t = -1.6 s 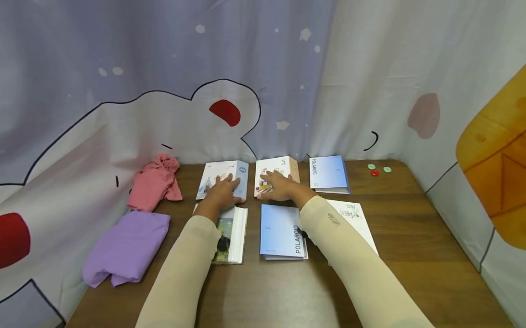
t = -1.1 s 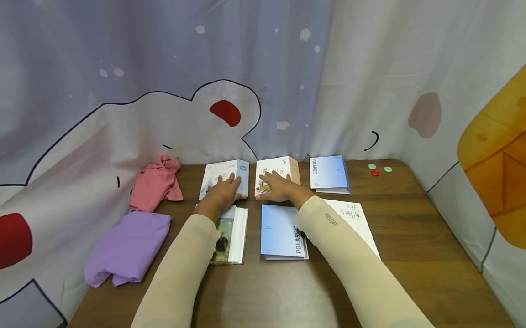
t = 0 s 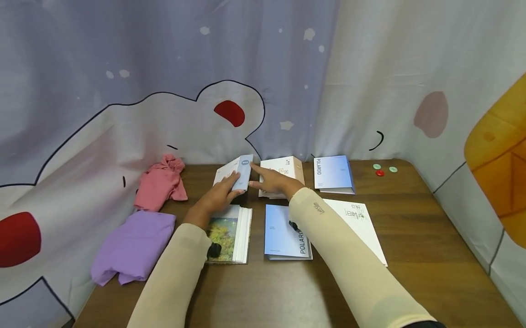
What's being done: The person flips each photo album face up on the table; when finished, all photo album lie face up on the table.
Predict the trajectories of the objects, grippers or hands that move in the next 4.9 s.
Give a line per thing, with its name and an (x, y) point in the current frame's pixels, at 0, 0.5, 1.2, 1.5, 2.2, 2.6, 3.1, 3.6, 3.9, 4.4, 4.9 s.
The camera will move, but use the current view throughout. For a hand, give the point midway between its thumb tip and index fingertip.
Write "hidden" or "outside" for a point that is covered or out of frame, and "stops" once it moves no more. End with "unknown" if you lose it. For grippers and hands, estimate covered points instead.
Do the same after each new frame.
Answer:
left hand: (239, 181) (238, 174) (235, 168) (233, 165) (223, 171) (214, 174) (214, 179) (211, 183) (211, 183) (214, 186) (215, 187)
right hand: (247, 172) (243, 161) (235, 157) (234, 159) (234, 179) (238, 178) (261, 169) (277, 167) (287, 165) (294, 164) (295, 165)

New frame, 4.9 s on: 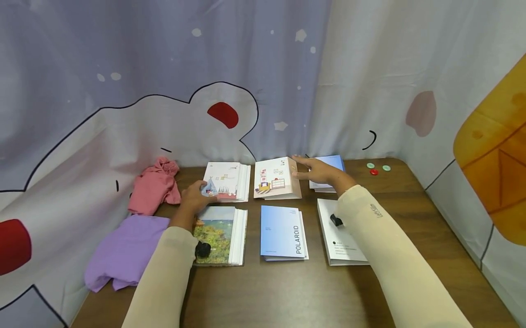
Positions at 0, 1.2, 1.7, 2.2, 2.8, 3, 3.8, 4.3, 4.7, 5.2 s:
white photo album with peach spine and cartoon drawing: (277, 178) (277, 177) (276, 178) (276, 176) (277, 174) (277, 174) (278, 171) (281, 168) stops
left hand: (210, 189) (266, 183) (271, 186) (273, 187) (271, 186) (272, 186) (282, 180) (284, 177) (284, 174) (283, 169)
right hand: (289, 166) (284, 171) (283, 173) (285, 177) (285, 174) (285, 173) (286, 166) (288, 158) (290, 153) (283, 149)

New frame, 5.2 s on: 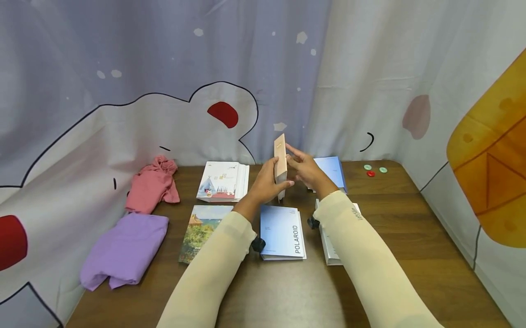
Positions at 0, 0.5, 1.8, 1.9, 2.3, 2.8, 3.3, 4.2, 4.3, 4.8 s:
white photo album with peach spine and cartoon drawing: (280, 166) (279, 167) (277, 171) (277, 171) (275, 173) (276, 175) (276, 178) stops
left hand: (282, 169) (280, 162) (270, 169) (268, 169) (267, 173) (265, 177) (265, 181) (274, 174) (279, 174) (302, 177)
right hand: (283, 150) (280, 150) (274, 170) (274, 170) (277, 175) (279, 180) (281, 181) (293, 164) (298, 163) (324, 162)

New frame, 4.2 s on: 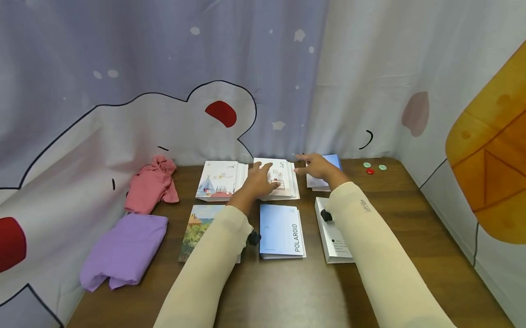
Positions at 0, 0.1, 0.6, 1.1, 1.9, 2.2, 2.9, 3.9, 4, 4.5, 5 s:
blue Polaroid photo album: (325, 172) (325, 172) (325, 172) (325, 171) (324, 171) (325, 172) (326, 169) (329, 164) stops
left hand: (273, 173) (278, 173) (301, 176) (315, 181) (322, 183) (323, 184) (327, 180) (331, 167) (329, 165) stops
right hand: (292, 163) (297, 162) (323, 160) (331, 171) (332, 171) (332, 172) (331, 164) (334, 155) stops

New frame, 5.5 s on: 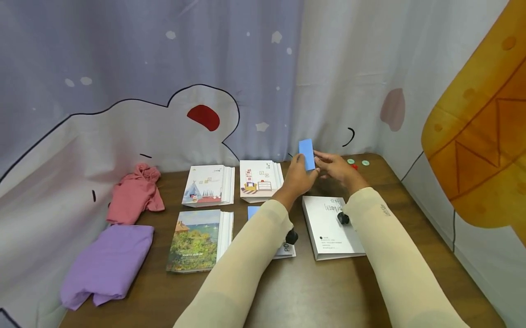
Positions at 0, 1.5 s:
blue Polaroid photo album: (307, 160) (309, 175)
left hand: (306, 160) (295, 177)
right hand: (309, 155) (311, 175)

